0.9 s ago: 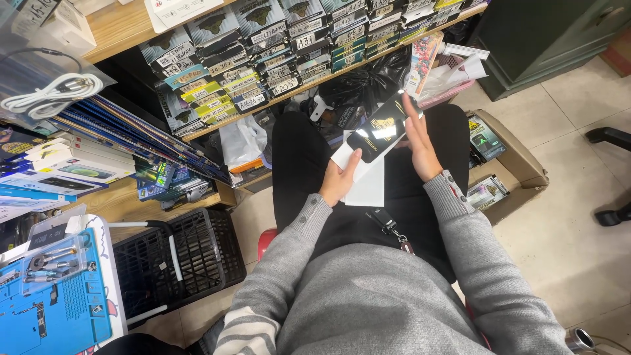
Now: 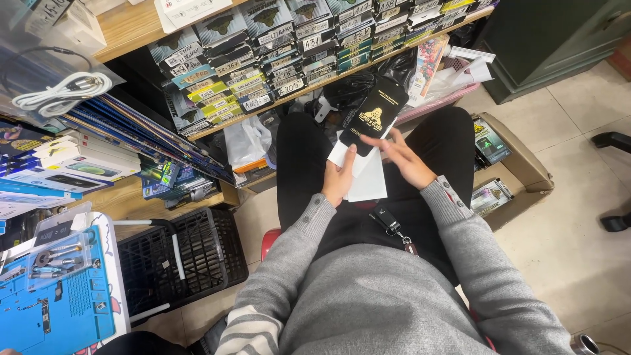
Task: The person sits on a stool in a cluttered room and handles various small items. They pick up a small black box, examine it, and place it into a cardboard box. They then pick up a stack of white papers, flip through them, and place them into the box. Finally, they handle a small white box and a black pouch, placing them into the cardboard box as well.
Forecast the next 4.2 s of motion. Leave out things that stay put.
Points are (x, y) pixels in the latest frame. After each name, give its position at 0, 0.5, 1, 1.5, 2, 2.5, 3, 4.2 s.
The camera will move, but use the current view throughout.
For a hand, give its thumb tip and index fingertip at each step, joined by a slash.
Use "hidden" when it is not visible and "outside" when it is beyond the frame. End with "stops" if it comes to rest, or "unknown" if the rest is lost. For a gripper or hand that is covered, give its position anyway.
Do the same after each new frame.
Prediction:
black screen protector with gold logo: (374, 116) (380, 124) (374, 120) (375, 121) (380, 126) (374, 118) (381, 126) (396, 140)
left hand: (360, 146)/(359, 148) (365, 150)/(364, 155) (359, 146)/(359, 153) (359, 148)/(360, 152) (366, 149)/(365, 156) (357, 149)/(357, 150) (368, 149)/(365, 155) (348, 141)/(373, 148)
right hand: (385, 142)/(365, 140) (419, 117)/(412, 97) (378, 144)/(373, 118) (384, 138)/(363, 134) (407, 124)/(409, 101) (363, 156)/(350, 143) (407, 122)/(413, 99) (399, 138)/(398, 116)

